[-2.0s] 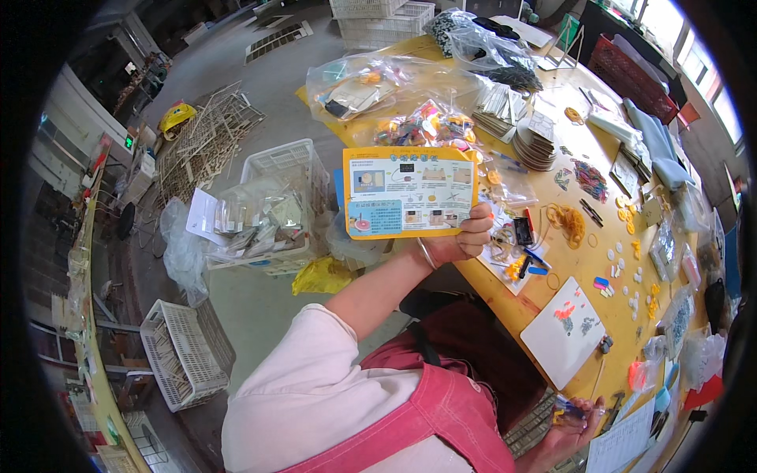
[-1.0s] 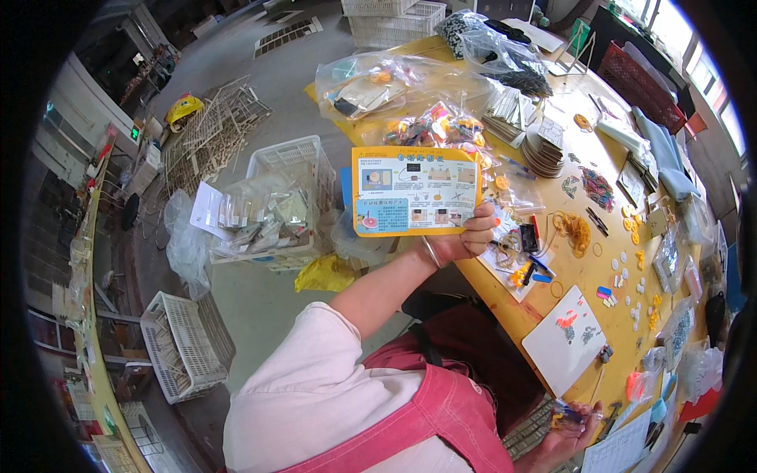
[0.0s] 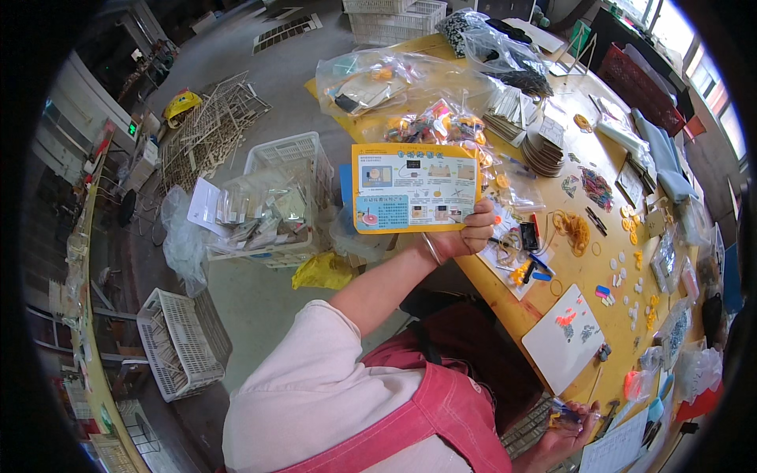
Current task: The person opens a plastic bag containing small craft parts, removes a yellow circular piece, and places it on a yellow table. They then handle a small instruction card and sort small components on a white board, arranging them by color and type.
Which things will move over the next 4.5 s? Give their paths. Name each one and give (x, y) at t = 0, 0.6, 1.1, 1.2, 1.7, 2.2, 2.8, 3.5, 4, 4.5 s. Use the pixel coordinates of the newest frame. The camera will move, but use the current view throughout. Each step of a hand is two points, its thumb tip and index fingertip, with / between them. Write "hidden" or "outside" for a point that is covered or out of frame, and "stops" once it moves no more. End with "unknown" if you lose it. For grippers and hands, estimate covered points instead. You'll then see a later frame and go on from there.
yellow-bordered instruction card: (415, 188) (414, 188) (414, 188) (413, 188) (413, 188) (413, 188) (412, 188) (404, 181) (377, 67) (418, 90)
left hand: (471, 192)/(471, 209) (470, 190)/(470, 209) (470, 189)/(470, 209) (470, 190)/(471, 208) (467, 186)/(470, 207) (468, 188)/(469, 207) (468, 188)/(469, 206) (459, 176)/(455, 194) (357, 82)/(356, 84) (426, 121)/(434, 106)

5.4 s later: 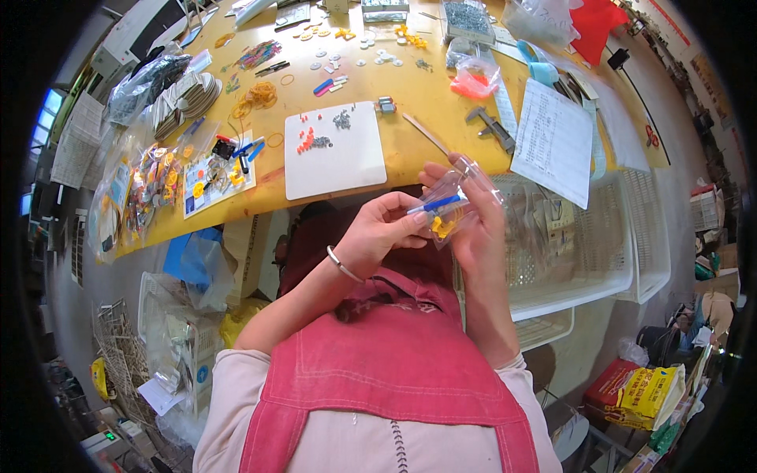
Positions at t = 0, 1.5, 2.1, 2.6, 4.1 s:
small clear bag of craft parts: (447, 207) (434, 202) (459, 191) (467, 192) (435, 157)
left hand: (421, 215)/(424, 209) (423, 228)/(427, 218) (446, 206)/(449, 202) (448, 200)/(458, 205) (432, 182)/(441, 170)
right hand: (474, 177)/(453, 155) (464, 170)/(436, 159) (488, 161)/(462, 149) (494, 160)/(468, 150) (530, 183)/(525, 188)

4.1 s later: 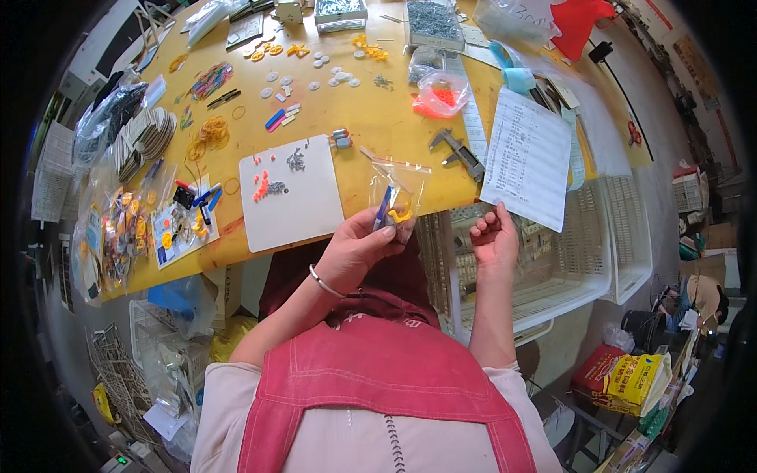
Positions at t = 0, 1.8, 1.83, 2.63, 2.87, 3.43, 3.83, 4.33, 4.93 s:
small clear bag of craft parts: (395, 199) (433, 262) (433, 262) (443, 268) (436, 258) (427, 245) (421, 233) (415, 219) (410, 218)
white handwritten parts list: (528, 157) (498, 174) stops
left hand: (391, 229)/(403, 210) (411, 272)/(426, 259) (412, 272)/(427, 262) (434, 266)/(446, 248) (415, 267)/(426, 243) (295, 216)/(304, 189) (226, 78)/(230, 77) (267, 62)/(256, 58) (279, 60)/(271, 51)
right hand: (502, 203)/(496, 209) (429, 265)/(428, 223) (429, 264)/(428, 224) (458, 244)/(452, 216) (453, 235)/(444, 208) (438, 221)/(442, 195) (430, 217)/(432, 187) (424, 206)/(426, 181) (415, 203)/(416, 178)

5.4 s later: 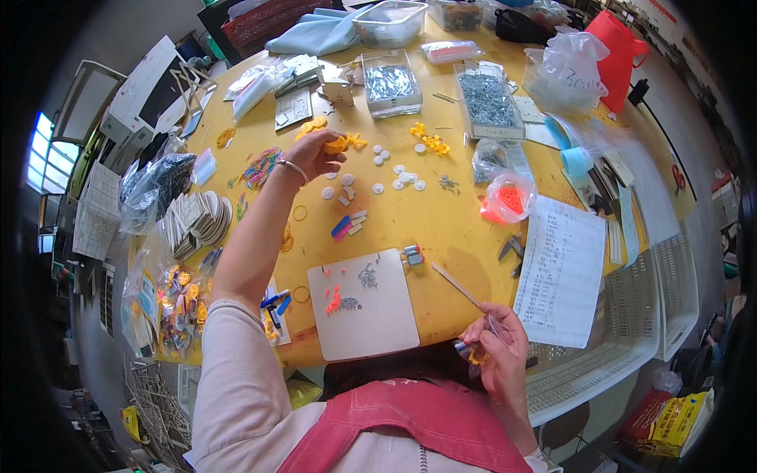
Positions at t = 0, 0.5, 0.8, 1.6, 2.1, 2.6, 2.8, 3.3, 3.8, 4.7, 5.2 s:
small clear bag of craft parts: (478, 346) (492, 349) (493, 351) (494, 353) (492, 350) (491, 351) (486, 350) hidden hidden hidden hidden
yellow round plastic wheel: (335, 145) (360, 148) (353, 150) hidden hidden hidden (382, 183) (426, 269) (476, 372) hidden hidden
left hand: (337, 136)/(344, 137) (375, 155)/(363, 151) (370, 157)/(358, 151) (359, 167)/(348, 160) (357, 173)/(349, 165) (360, 172)/(354, 167) (396, 198)/(393, 189) (475, 372)/(490, 369) (469, 376)/(485, 370) (498, 379)/(500, 370) (489, 378)/(507, 380)
right hand: (483, 333)/(484, 305) (483, 341)/(482, 313) (485, 344)/(484, 318) (485, 344)/(483, 319) (485, 340)/(482, 317) (481, 342)/(480, 317) (472, 345)/(469, 320) (452, 361)/(458, 336) (449, 372)/(455, 346) (448, 378)/(451, 351) (444, 374)/(447, 350)

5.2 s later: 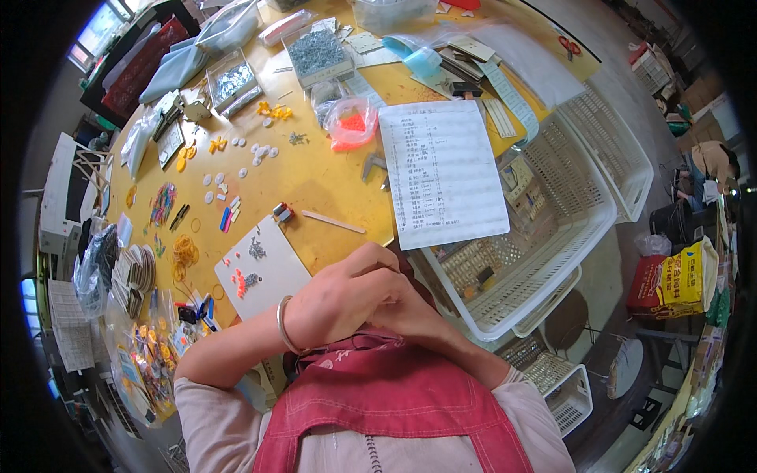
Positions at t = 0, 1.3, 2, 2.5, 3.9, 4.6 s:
small clear bag of craft parts: hidden (388, 283) (376, 278) (368, 273) (372, 282) (369, 286)
small yellow pronged piece: (221, 143) (221, 143) (227, 144) (254, 201) hidden hidden
left hand: (383, 297)/(399, 291) (264, 186)/(267, 169) (225, 147)/(223, 145) (282, 197)/(278, 193) (223, 218)/(217, 218) (225, 222)/(220, 223)
right hand: (352, 312)/(344, 287) (370, 281)/(363, 254) (365, 272)/(357, 247) (350, 279)/(343, 256) (357, 292)/(347, 266) (353, 296)/(345, 270)

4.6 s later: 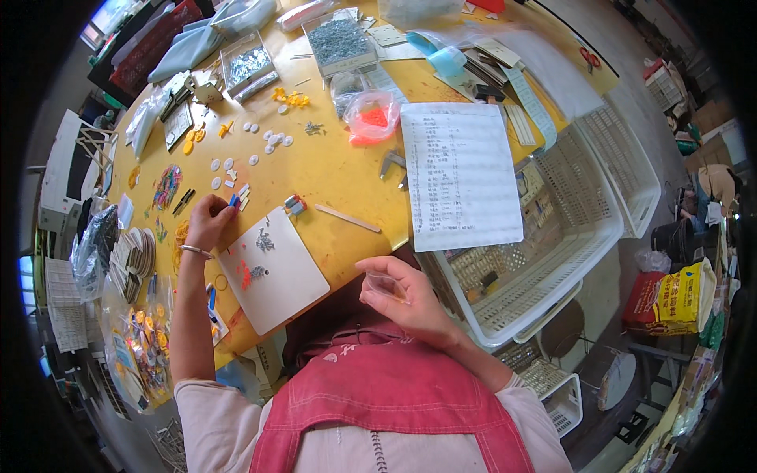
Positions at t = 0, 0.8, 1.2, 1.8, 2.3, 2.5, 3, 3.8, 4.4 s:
small clear bag of craft parts: (382, 287) (387, 302) (386, 298) (374, 290) (378, 294) (381, 296) (378, 295) (369, 289) (377, 301)
small pink strip: hidden (177, 212) (195, 193) (185, 186) hidden hidden hidden (278, 226) hidden
left hand: (232, 209)/(226, 209) (173, 219)/(170, 221) (192, 197)/(185, 199) (188, 201)/(181, 201) (193, 200)/(189, 204) (193, 202)/(191, 204) (192, 194)/(189, 195) (265, 248)/(270, 254) (334, 311)/(339, 299)
right hand: (366, 296)/(358, 269) (376, 298)/(366, 272) (368, 296)/(362, 271) (359, 301)/(352, 275) (364, 300)/(356, 277) (363, 298)/(356, 274) (363, 297)/(356, 273) (349, 299)/(343, 276) (356, 310)/(346, 284)

